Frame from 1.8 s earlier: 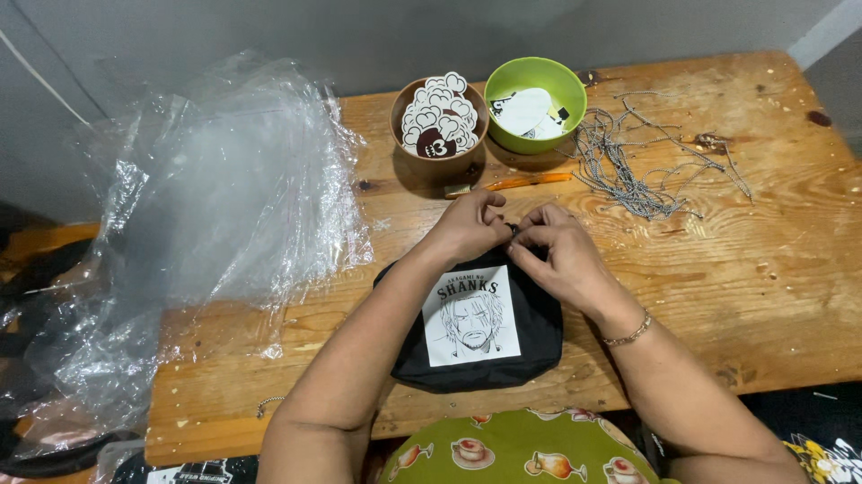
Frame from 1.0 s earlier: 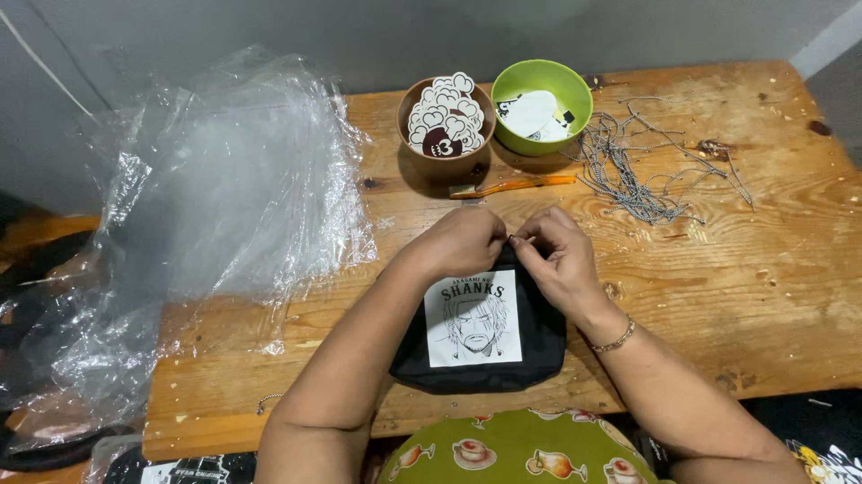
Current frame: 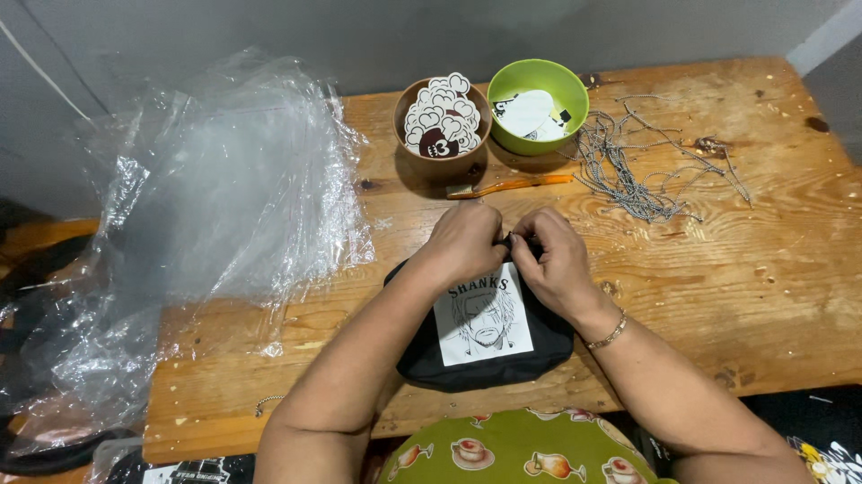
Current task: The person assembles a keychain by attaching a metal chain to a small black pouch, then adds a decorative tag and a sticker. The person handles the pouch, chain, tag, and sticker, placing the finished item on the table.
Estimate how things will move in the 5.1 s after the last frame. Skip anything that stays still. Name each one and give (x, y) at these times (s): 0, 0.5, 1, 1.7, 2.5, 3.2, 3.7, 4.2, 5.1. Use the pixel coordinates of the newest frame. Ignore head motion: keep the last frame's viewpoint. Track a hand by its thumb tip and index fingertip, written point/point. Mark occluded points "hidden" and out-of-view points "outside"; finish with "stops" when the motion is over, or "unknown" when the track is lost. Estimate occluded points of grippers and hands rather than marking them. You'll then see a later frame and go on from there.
black pouch with Shanks print: (481, 319) (483, 319) (484, 320) (483, 318) (482, 314) (477, 295) stops
left hand: (501, 251)/(492, 247) (497, 247)/(486, 253) (506, 265)/(489, 264) (507, 268)/(480, 265) (508, 220)/(516, 210) (507, 221)/(506, 216) (503, 218)/(504, 216) (503, 220)/(505, 218) (493, 223)/(498, 221)
right hand: (513, 235)/(517, 236) (508, 234)/(515, 236) (508, 233)/(515, 235) (505, 231)/(511, 232) (513, 227)/(512, 225) (515, 208)/(514, 210) (514, 216)/(515, 217) (597, 183)/(602, 174) (470, 138)/(471, 129)

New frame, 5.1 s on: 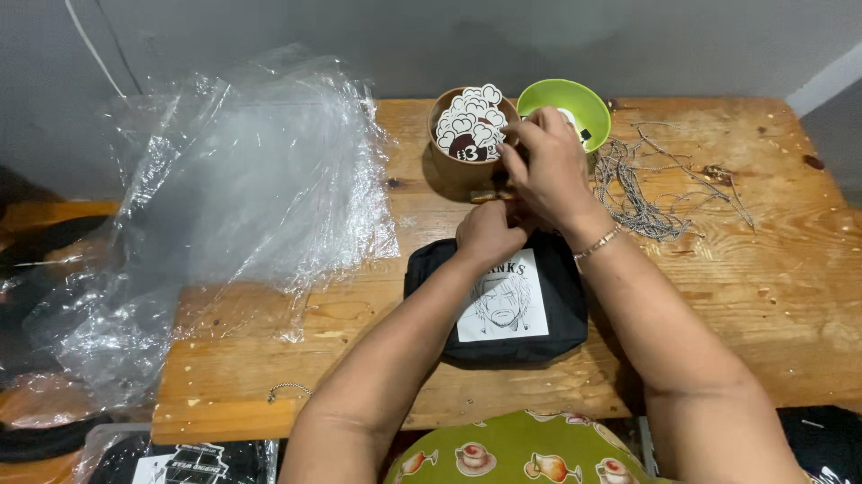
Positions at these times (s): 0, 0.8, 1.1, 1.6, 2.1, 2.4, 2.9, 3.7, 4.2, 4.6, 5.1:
skull and crossbones tag: (465, 147) (470, 140) (482, 102) (564, 214) (545, 239) (544, 232) (534, 258) stops
metal ball chain: hidden hidden hidden hidden hidden hidden hidden (607, 186) (648, 169) (680, 176) (606, 207)
left hand: (519, 226)/(522, 226) (530, 223)/(516, 226) (532, 217)/(528, 214) (514, 170)/(536, 215) (549, 235)/(539, 233) (547, 215)/(539, 227) (538, 237)/(528, 239) (539, 241)/(527, 241) (539, 232)/(524, 236) stops
right hand: (503, 143)/(504, 135) (479, 136)/(493, 115) (498, 97)/(509, 98) (599, 201)/(593, 192) (547, 206)/(544, 196) (563, 231)/(563, 229) (538, 242)/(538, 232) (597, 199)/(601, 193) (655, 176)/(662, 171) (691, 185)/(691, 180) (610, 204)/(611, 197)

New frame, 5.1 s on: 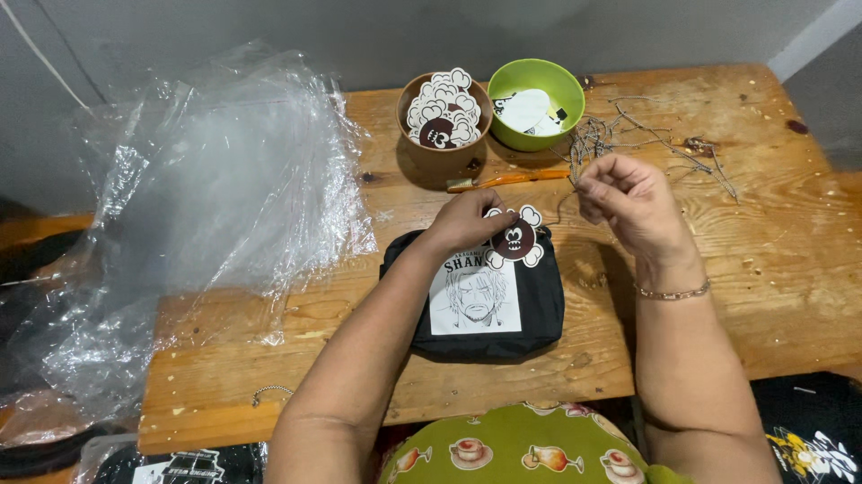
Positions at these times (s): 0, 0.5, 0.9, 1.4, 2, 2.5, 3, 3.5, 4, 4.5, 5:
skull and crossbones tag: (513, 238) (513, 239) (512, 240) (515, 239) (538, 221) (540, 205) stops
metal ball chain: (579, 188) (566, 223) (592, 200) (567, 202) (551, 205) (558, 190) (559, 197) (559, 210) (549, 204) (548, 204) (558, 235)
left hand: (515, 220)/(505, 221) (515, 220)/(506, 221) (515, 220)/(506, 222) (516, 218)/(508, 220) (534, 204)/(533, 197) (530, 197)/(528, 180) (523, 198)/(520, 175) (532, 199)/(535, 181) (539, 204)/(542, 199) (540, 208)/(543, 203) (546, 210)/(549, 202)
right hand: (582, 186)/(583, 178) (586, 230)/(589, 218) (649, 200)/(630, 179) (571, 202)/(568, 193) (552, 208)/(549, 207) (566, 188)/(564, 185) (562, 203)/(565, 188) (553, 197)/(557, 199) (553, 191)/(559, 200) (549, 196)/(558, 203) (556, 200)/(561, 197)

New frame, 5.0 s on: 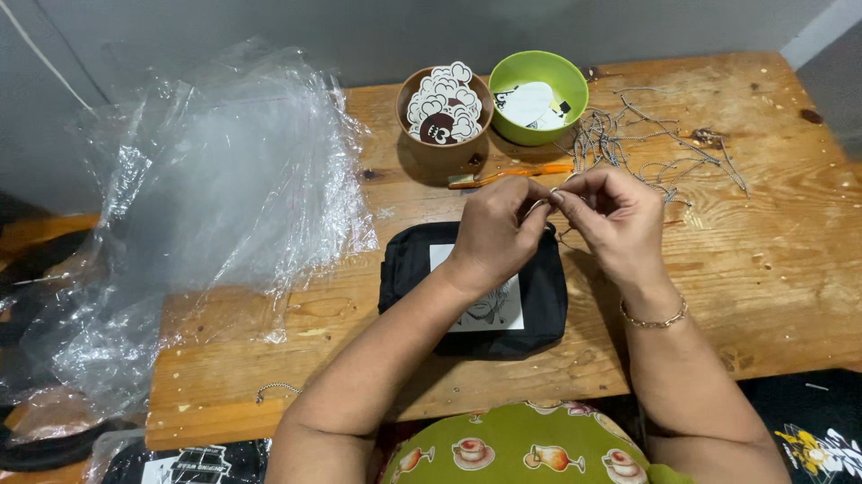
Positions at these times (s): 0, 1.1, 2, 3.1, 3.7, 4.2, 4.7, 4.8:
skull and crossbones tag: (541, 207) (557, 234) (556, 234) (546, 222) (539, 226) (543, 228) (528, 222) (526, 223)
metal ball chain: (560, 231) (570, 228) (570, 231) (547, 197) (545, 203) (542, 192) (524, 209) (533, 212)
left hand: (548, 205)/(551, 197) (557, 207)/(559, 201) (557, 204)/(565, 210) (542, 198)/(545, 192) (547, 196)/(557, 204) (532, 180)/(542, 189) (504, 169)/(510, 175) (502, 170)/(505, 174)
right hand: (558, 195)/(563, 192) (564, 208)/(566, 198) (561, 211)/(562, 198) (549, 198)/(547, 187) (541, 205)/(542, 192) (548, 204)/(549, 191) (536, 223)/(537, 189) (552, 217)/(544, 204)

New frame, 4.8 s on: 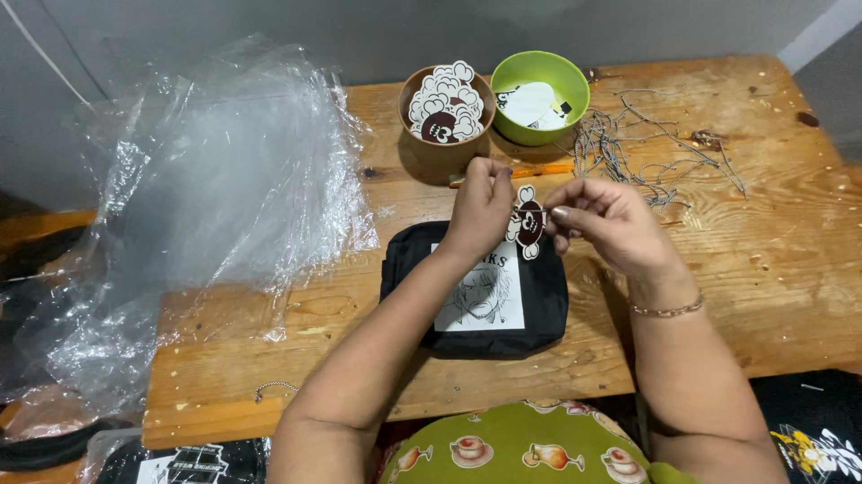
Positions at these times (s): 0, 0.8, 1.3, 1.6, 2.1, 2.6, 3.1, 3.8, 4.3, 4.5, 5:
black pouch with Shanks print: (475, 289) (475, 289) (475, 289) (475, 289) (475, 291) (459, 281) stops
skull and crossbones tag: (528, 222) (552, 224) (546, 275) (540, 258) (579, 282) (567, 286) stops
metal ball chain: (535, 211) (625, 196) (552, 223) (541, 208) (569, 242) (535, 246) (520, 232) (518, 239) (517, 240) (516, 237) (521, 219)
left hand: (504, 169)/(507, 174) (534, 206)/(542, 203) (530, 235)/(537, 214) (521, 198)/(528, 185) (547, 249)/(536, 221) (510, 208)/(509, 206) (503, 202)/(502, 201) (498, 213)/(502, 203) (498, 220)/(492, 213) (484, 214)/(483, 211) (492, 197)/(485, 208)
right hand: (554, 216)/(546, 204) (604, 179)/(589, 178) (551, 210)/(538, 217) (535, 218)/(530, 200) (563, 254)/(553, 251) (534, 261)/(524, 259) (512, 245)/(515, 248) (514, 253)/(516, 253) (514, 250)/(516, 251) (516, 250)/(516, 251) (515, 231)/(510, 222)

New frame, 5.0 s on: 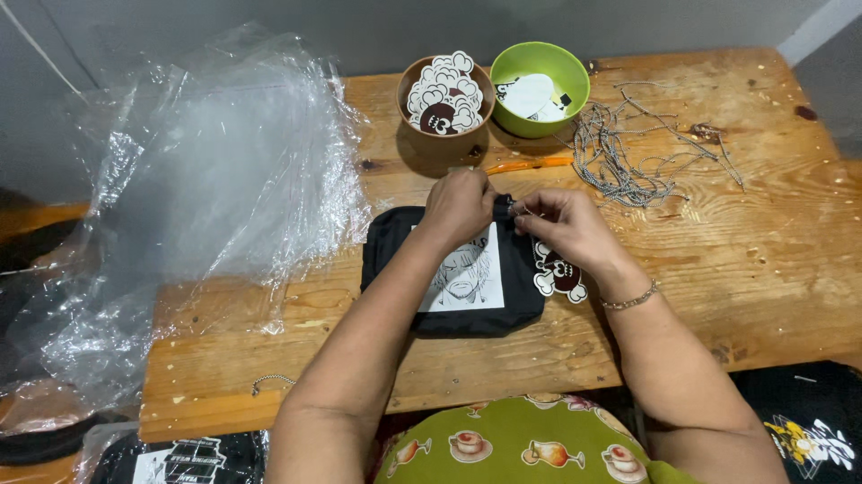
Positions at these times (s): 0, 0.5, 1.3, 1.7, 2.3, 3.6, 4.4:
skull and crossbones tag: (562, 274) (560, 271) (554, 271) stops
metal ball chain: (520, 211) (507, 205) (506, 201) (502, 198) (500, 199) (499, 196) (506, 193)
right hand: (514, 223)/(509, 214) (506, 212)/(504, 206) (504, 209)/(504, 207) (501, 204)/(500, 202) (502, 206)/(502, 205) (496, 204)/(496, 202) (508, 199)/(508, 201)

